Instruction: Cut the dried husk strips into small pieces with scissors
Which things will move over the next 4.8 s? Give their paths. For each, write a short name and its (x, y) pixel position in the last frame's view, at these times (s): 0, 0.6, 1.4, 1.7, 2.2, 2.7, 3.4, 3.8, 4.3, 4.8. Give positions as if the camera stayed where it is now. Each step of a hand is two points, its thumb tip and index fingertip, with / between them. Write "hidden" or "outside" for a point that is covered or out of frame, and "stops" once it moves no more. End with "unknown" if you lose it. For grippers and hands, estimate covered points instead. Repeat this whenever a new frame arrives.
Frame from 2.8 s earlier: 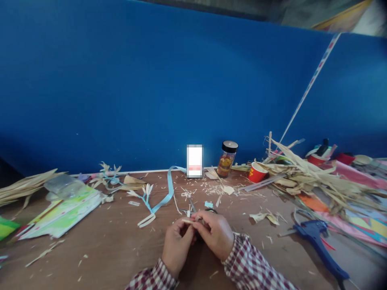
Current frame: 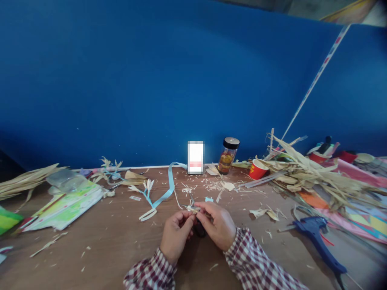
long thin wooden stick: (218, 217) (230, 215) (228, 216) (229, 216) (230, 215) (224, 214) (217, 219) (203, 200) (184, 194) (230, 213)
small dried husk piece: (193, 213) (171, 215) (146, 214) stops
small dried husk piece: hidden (185, 217) (185, 217) (185, 217) (184, 218) (190, 211) (190, 214) (177, 201) (165, 198) (186, 207)
left hand: (195, 216)/(196, 219) (168, 222)/(171, 218) (142, 214)/(143, 214) (142, 210)/(144, 209) (188, 217)/(187, 218) (194, 212)/(192, 210) (194, 217)/(197, 219) (179, 206)/(179, 208) (169, 201)/(168, 201) (187, 211)/(188, 215)
right hand: (200, 213)/(194, 207) (213, 200)/(207, 199) (210, 202)/(206, 200) (210, 203)/(206, 200) (211, 202)/(206, 200) (209, 203)/(203, 199) (199, 215)/(198, 216) (214, 201)/(210, 191) (217, 196)/(217, 186) (197, 215)/(190, 206)

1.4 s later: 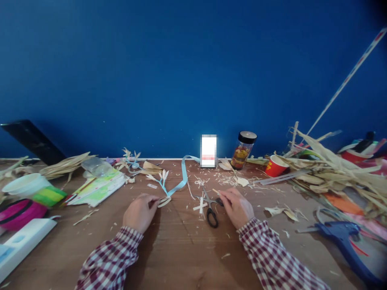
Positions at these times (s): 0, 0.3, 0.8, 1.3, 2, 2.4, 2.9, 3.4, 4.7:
long thin wooden stick: (242, 210) (242, 210) (243, 209) (238, 208) (231, 211) (216, 192) (197, 185) (245, 207) (248, 221)
small dried husk piece: (198, 207) (198, 207) (197, 207) (203, 202) (203, 204) (191, 191) (180, 187) (199, 197) (205, 202)
left hand: (158, 200)/(159, 200) (159, 196)/(161, 196) (200, 207)/(200, 208) (207, 203)/(205, 201) (207, 207)/(209, 209) (193, 196)/(192, 197) (183, 191)/(182, 190) (201, 201)/(201, 205) (206, 206)/(207, 209)
right hand: (223, 195)/(219, 193) (223, 195)/(219, 193) (224, 195)/(219, 192) (223, 196)/(216, 191) (212, 206)/(211, 206) (227, 194)/(224, 184) (231, 190)/(231, 180) (211, 205)/(204, 196) (213, 205)/(204, 201)

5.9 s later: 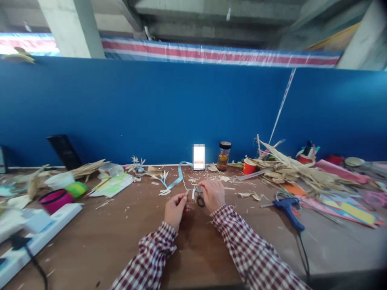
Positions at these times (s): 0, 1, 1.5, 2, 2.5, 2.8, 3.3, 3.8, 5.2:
long thin wooden stick: (218, 188) (226, 213) (230, 207) (224, 216) (236, 213) (229, 216) (228, 218) (228, 216) (227, 214)
small dried husk piece: (187, 193) (193, 203) (196, 200) (190, 204) (197, 203) (192, 203) (194, 206) (193, 205) (195, 202)
left hand: (189, 196)/(188, 195) (197, 202)/(196, 204) (193, 200)/(195, 198) (197, 205)/(195, 205) (199, 207)/(196, 206) (196, 205)/(195, 205) (199, 208)/(198, 208) (200, 208)/(197, 209) (195, 202)/(196, 198)
right hand: (203, 185)/(199, 185) (199, 203)/(196, 195) (204, 197)/(204, 192) (198, 204)/(197, 193) (207, 197)/(206, 192) (201, 203)/(198, 199) (199, 205)/(197, 198) (199, 205)/(199, 201) (201, 200)/(201, 195)

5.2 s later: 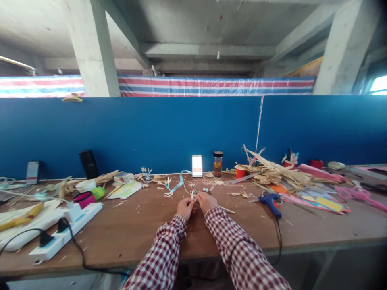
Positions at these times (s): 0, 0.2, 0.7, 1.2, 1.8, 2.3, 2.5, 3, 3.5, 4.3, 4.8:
long thin wooden stick: (220, 207) (230, 208) (223, 207) stops
right hand: (199, 196)/(199, 193) (206, 192)/(206, 189) (200, 194)/(198, 194) (198, 196)/(199, 195) (199, 197)/(199, 195) (200, 194)/(200, 194) (198, 196)/(197, 190) (200, 194)/(198, 195) (198, 198)/(197, 190) (198, 197)/(194, 195) (199, 196)/(197, 196)

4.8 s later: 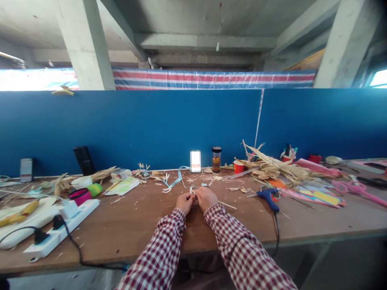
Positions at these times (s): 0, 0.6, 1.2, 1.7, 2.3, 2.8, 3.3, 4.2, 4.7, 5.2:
right hand: (196, 192)/(195, 192) (198, 190)/(197, 182) (193, 195)/(192, 192) (194, 195)/(193, 190) (195, 194)/(195, 190) (196, 192)/(195, 186) (194, 195)/(194, 191) (201, 193)/(202, 190) stops

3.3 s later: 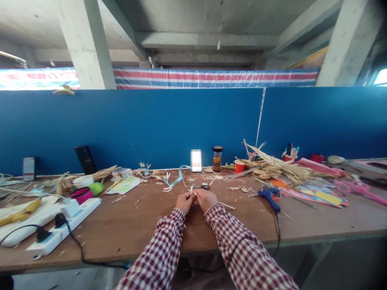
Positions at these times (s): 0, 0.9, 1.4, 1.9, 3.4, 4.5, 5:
right hand: (196, 194)/(196, 190) (202, 192)/(203, 190) (203, 192)/(203, 189) (202, 191)/(203, 190) (195, 190)/(195, 185) (195, 192)/(195, 190) (197, 191)/(198, 188)

